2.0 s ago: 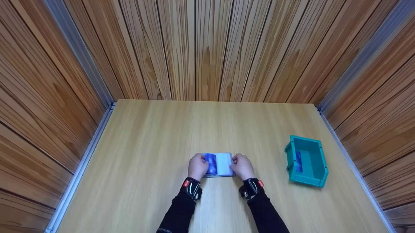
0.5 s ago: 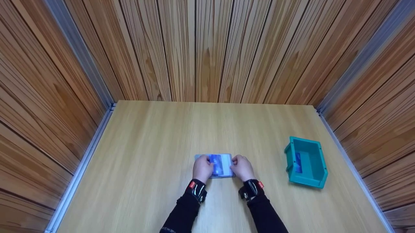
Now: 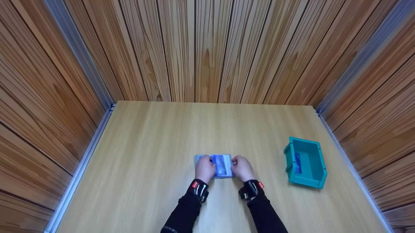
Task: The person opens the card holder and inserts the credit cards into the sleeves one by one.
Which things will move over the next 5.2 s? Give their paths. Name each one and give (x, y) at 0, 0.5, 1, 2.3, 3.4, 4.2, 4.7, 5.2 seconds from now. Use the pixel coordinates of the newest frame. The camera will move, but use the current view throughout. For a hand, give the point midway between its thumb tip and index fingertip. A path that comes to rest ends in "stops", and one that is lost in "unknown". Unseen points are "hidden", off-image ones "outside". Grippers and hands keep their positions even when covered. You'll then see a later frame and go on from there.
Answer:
left hand: (216, 163) (218, 164) (218, 166) (207, 161) (202, 163) stops

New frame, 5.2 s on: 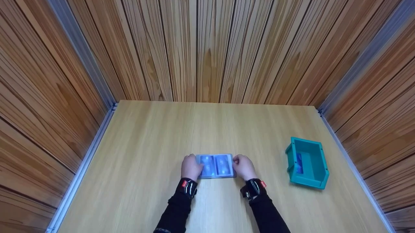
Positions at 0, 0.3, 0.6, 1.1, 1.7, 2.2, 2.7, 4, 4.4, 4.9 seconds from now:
right hand: (237, 163) (236, 160) (233, 157) (231, 154) (230, 155) (230, 156) (230, 156) (228, 152) (225, 150) (221, 151)

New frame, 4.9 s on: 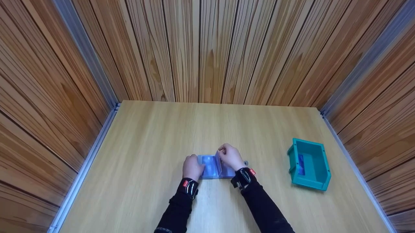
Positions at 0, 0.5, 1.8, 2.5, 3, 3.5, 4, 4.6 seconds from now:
right hand: (223, 152) (219, 156) (219, 163) (221, 160) (237, 154) (257, 149) (275, 147) (293, 148)

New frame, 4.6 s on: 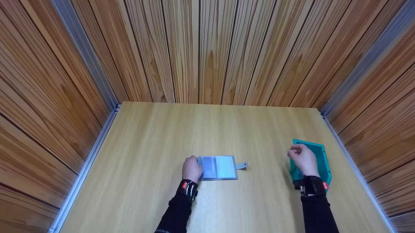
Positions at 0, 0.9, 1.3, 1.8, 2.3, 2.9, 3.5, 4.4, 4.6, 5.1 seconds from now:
right hand: (293, 149) (307, 156) (307, 158) (307, 162) stops

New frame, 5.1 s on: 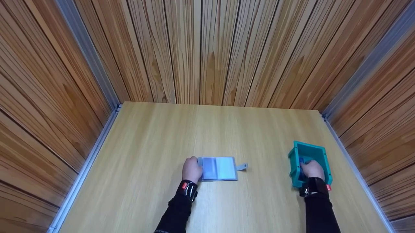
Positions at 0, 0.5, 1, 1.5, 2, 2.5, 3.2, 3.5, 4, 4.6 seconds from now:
blue credit card: (302, 162) (302, 163) (302, 163) (302, 163) (302, 162) (301, 161) (303, 163) (304, 162) (303, 161) (308, 155)
right hand: (307, 166) (307, 165) (308, 165) (308, 165) (309, 162) (308, 161) (311, 163) (312, 163) (313, 162) (319, 156)

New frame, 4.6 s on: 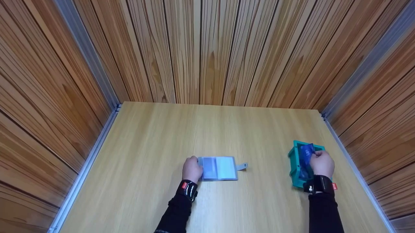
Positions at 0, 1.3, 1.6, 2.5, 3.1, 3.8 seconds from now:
blue credit card: (307, 155) (298, 141) (291, 140) (266, 145) (248, 149) (231, 158)
right hand: (319, 155) (307, 141) (299, 141) (276, 146) (257, 150) (239, 158)

